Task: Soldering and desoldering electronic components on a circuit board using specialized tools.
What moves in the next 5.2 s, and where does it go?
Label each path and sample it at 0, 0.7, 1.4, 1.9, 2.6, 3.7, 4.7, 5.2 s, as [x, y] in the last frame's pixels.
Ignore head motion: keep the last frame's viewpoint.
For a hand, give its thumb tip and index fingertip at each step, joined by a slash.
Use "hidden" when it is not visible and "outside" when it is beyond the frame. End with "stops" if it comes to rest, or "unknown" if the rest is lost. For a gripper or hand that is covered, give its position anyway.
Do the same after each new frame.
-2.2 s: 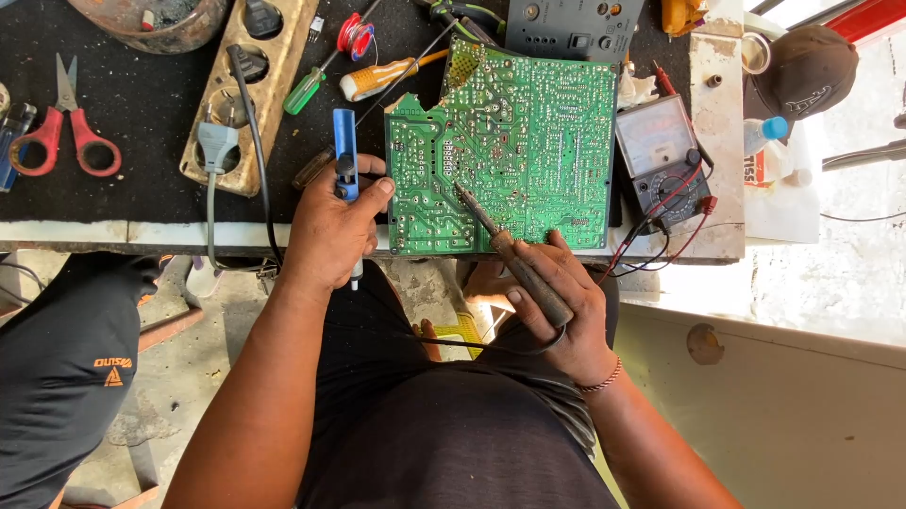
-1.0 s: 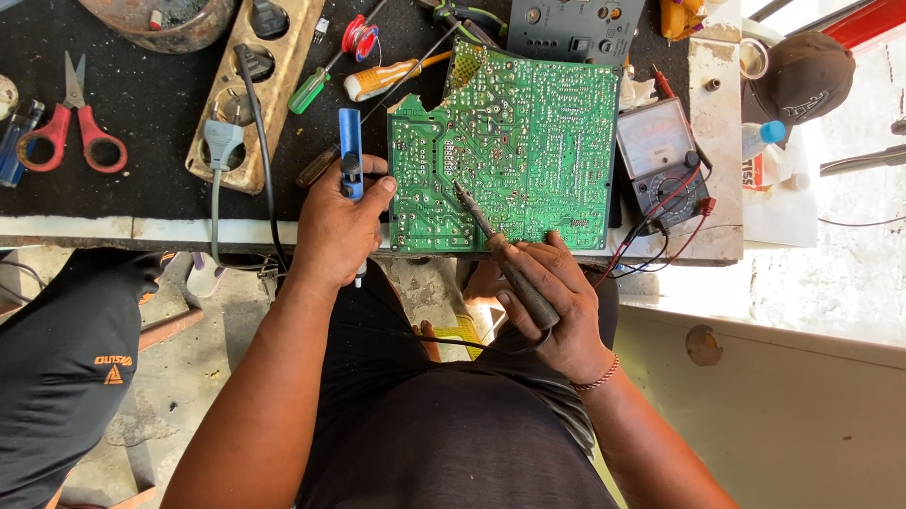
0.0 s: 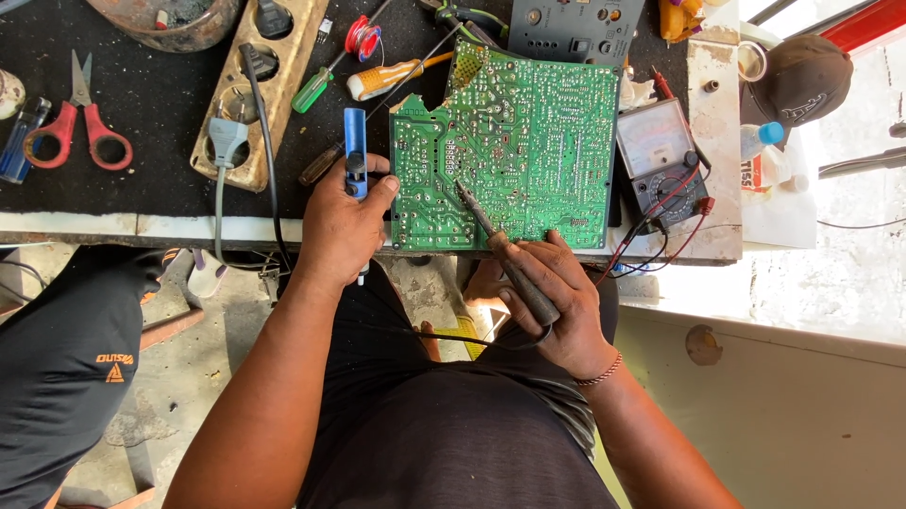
wooden-handled soldering iron: [507, 253] [506, 254] [506, 254] [507, 254] [507, 255] [547, 250] [192, 126] outside
blue and silver desoldering pump: [357, 192] [358, 192] [346, 177] [351, 144] [384, 139] [324, 173] [166, 212] outside
left hand: [390, 183]/[386, 172] [390, 185]/[387, 174] [364, 177]/[369, 143] [374, 141]/[369, 125] [414, 136]/[407, 127] [361, 157]/[355, 156] [207, 206]/[182, 169] [166, 1]/[134, 13]
right hand: [499, 289]/[510, 243] [497, 291]/[508, 243] [499, 291]/[508, 246] [499, 292]/[508, 247] [500, 292]/[510, 245] [536, 297]/[561, 254] [430, 326]/[436, 264] [437, 326]/[442, 269]

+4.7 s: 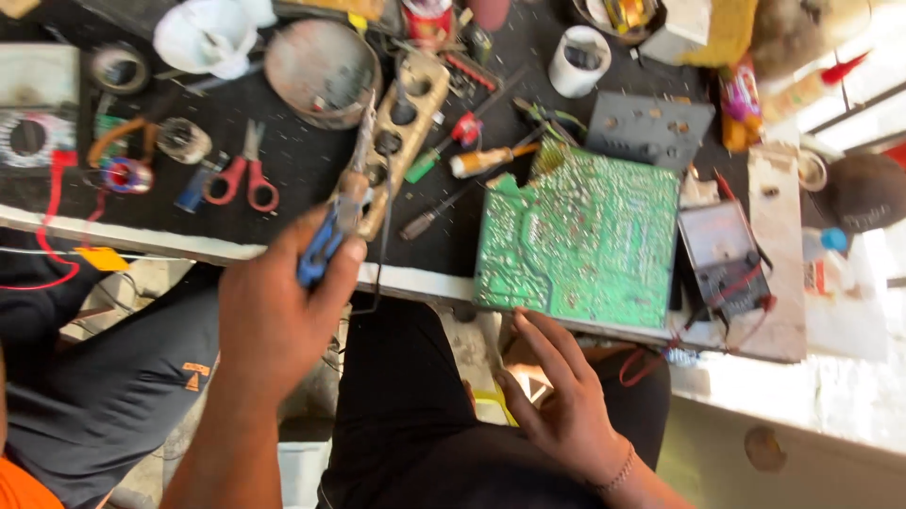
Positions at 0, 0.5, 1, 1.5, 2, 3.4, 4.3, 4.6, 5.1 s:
large circuit board with broken corner: [580, 235] [580, 235] [580, 235] [580, 235] [583, 238] [574, 225] [476, 331] [527, 277] [524, 224]
wooden-handled soldering iron: [353, 187] [307, 88] [318, 90] [332, 93] stops
blue and silver desoldering pump: [323, 247] [315, 86] [291, 84] [540, 336] [589, 345] [706, 315] [646, 245] stops
left hand: [355, 247]/[336, 217] [333, 93]/[305, 97] [335, 98]/[281, 62] [571, 346]/[579, 327] [497, 283]/[478, 256] [513, 256]/[494, 213] [425, 291]/[413, 275] [492, 206]/[478, 182] [455, 214]/[439, 182]
right hand: [503, 374]/[519, 319] [506, 376]/[520, 324] [526, 374]/[542, 323] [538, 386]/[542, 313] [564, 335]/[591, 295] [680, 293]/[681, 294] [633, 280]/[667, 246] [617, 320]/[609, 316] [612, 284]/[581, 337]

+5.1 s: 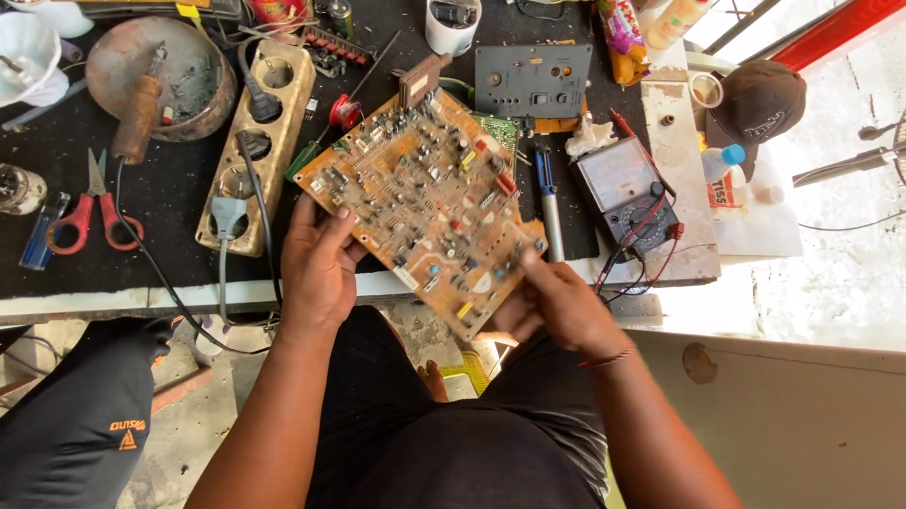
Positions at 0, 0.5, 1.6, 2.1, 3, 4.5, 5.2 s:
large circuit board with broken corner: [425, 205] [413, 249] [409, 238] [411, 241] [410, 239] stops
green and black cutting pliers: [453, 86] [453, 86] [538, 101] [581, 325] [465, 315] [448, 300] [467, 291]
left hand: [347, 210]/[326, 178] [327, 234]/[307, 208] [334, 220]/[308, 191] [376, 220]/[299, 176] [369, 223]/[332, 187] stops
right hand: [520, 249]/[503, 307] [457, 74]/[451, 73] [558, 87]/[565, 116] [564, 339]/[558, 310] [456, 336]/[473, 302] [448, 320]/[447, 281] [454, 311]/[455, 270]

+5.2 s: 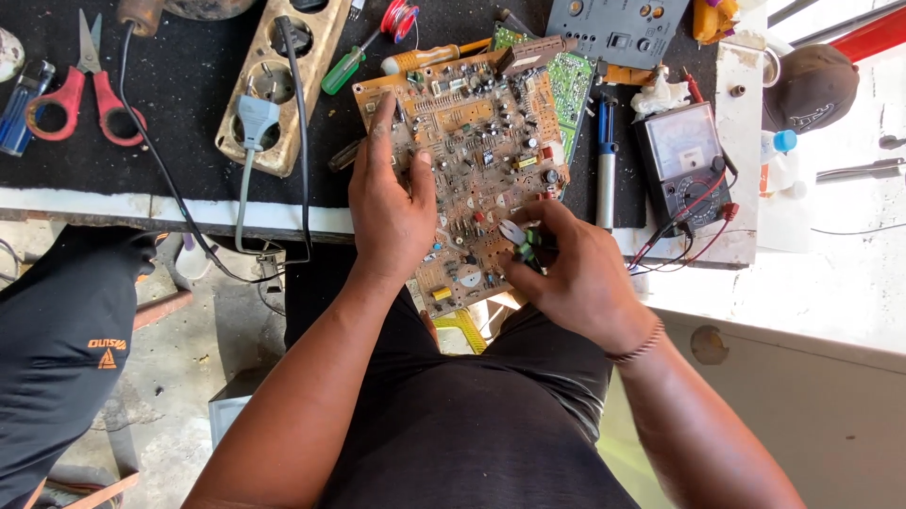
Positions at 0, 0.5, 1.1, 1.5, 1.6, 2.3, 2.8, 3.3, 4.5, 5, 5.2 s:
large circuit board with broken corner: [466, 173] [464, 171] [464, 186] [504, 180] [511, 175] [511, 193] [507, 216] [494, 199] [502, 164] [511, 166] [512, 166]
green and black cutting pliers: [529, 246] [497, 241] [615, 227] [624, 271] [622, 270] [551, 263] [528, 268] [572, 258] [547, 331] [537, 320] [536, 317]
left hand: [420, 158]/[389, 99] [418, 153]/[387, 93] [423, 164]/[390, 102] [462, 135]/[399, 20] [474, 127]/[421, 9] [466, 149]/[412, 73] [471, 160]/[428, 77] [439, 148]/[373, 75] [459, 178]/[402, 107] [464, 192]/[413, 120] [467, 196]/[413, 123]
right hand: [506, 265]/[512, 221] [474, 252]/[486, 229] [575, 232]/[584, 203] [600, 254]/[594, 234] [600, 253]/[594, 239] [520, 264]/[528, 241] [530, 282]/[514, 260] [533, 288]/[562, 243] [563, 316]/[512, 324] [551, 303]/[498, 320] [551, 300]/[497, 317]

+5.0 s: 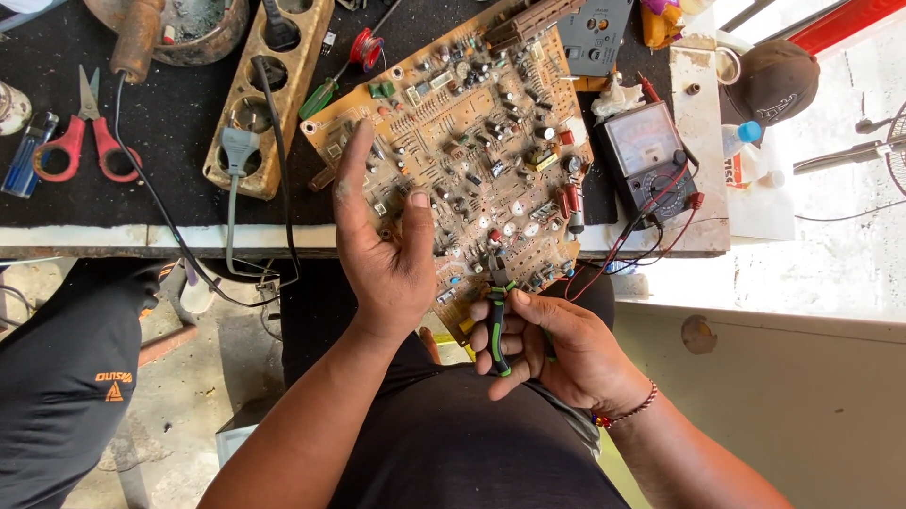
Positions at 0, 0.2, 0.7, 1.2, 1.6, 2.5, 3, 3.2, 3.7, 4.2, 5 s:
large circuit board with broken corner: [456, 167] [456, 167] [442, 170] [427, 166] [453, 164] [457, 164] [467, 155] stops
green and black cutting pliers: [505, 312] [504, 310] [500, 308] [540, 298] [549, 276] [551, 274] [555, 269] [560, 266] [608, 248] [587, 257] [578, 228]
tiny electronic component: hidden hidden hidden hidden [551, 221] [549, 216] [537, 227] [524, 226] [539, 256] [533, 257] [537, 219]
left hand: [420, 196]/[364, 133] [423, 199]/[364, 136] [397, 196]/[332, 139] [375, 187]/[310, 135] [406, 142]/[369, 81] [428, 159]/[403, 103] [535, 239]/[537, 214] [519, 235]/[527, 217] [529, 255]/[540, 234] [527, 259]/[535, 240] [527, 230]/[534, 216]
right hand: [516, 295]/[470, 316] [516, 292]/[469, 313] [510, 289]/[473, 310] [551, 291]/[512, 311] [557, 256]/[522, 275] [554, 256]/[526, 279] [545, 266]/[543, 256] [546, 275]/[551, 243] [554, 261]/[563, 245] [545, 262]/[558, 246] [545, 230]/[552, 223]

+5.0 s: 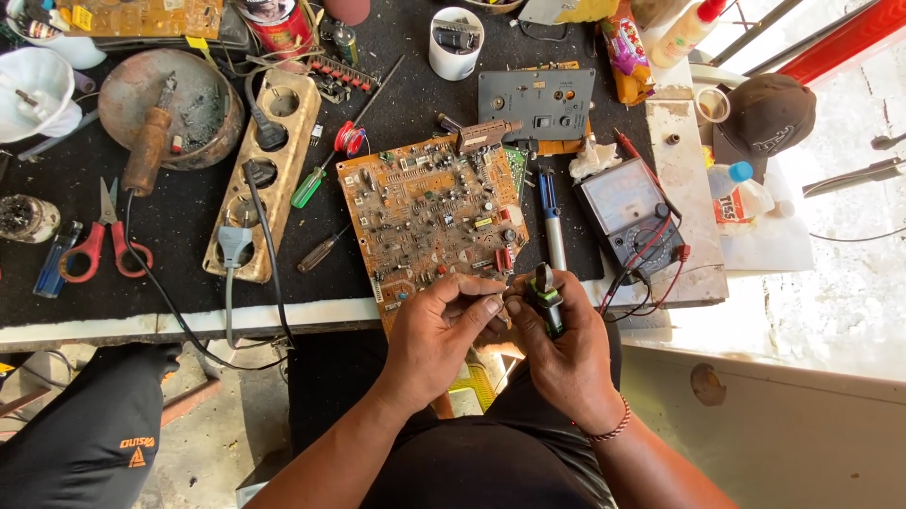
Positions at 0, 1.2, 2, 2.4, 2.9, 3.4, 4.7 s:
large circuit board with broken corner: [436, 233] [436, 233] [432, 246] [434, 246] [436, 245] [458, 245] [460, 250]
green and black cutting pliers: [546, 300] [604, 291] [556, 272] [546, 269] [554, 274] [570, 296] [648, 464]
left hand: [495, 305]/[503, 289] outside [379, 295]/[352, 258] [370, 287]/[349, 252] [375, 294]/[355, 250] [384, 291]/[369, 247] [381, 288]/[377, 242]
right hand: [514, 303]/[520, 295] [563, 293]/[566, 281] [513, 289]/[532, 268] [501, 287]/[519, 269] [513, 286]/[521, 274] [531, 309]/[534, 294] outside/[603, 449]

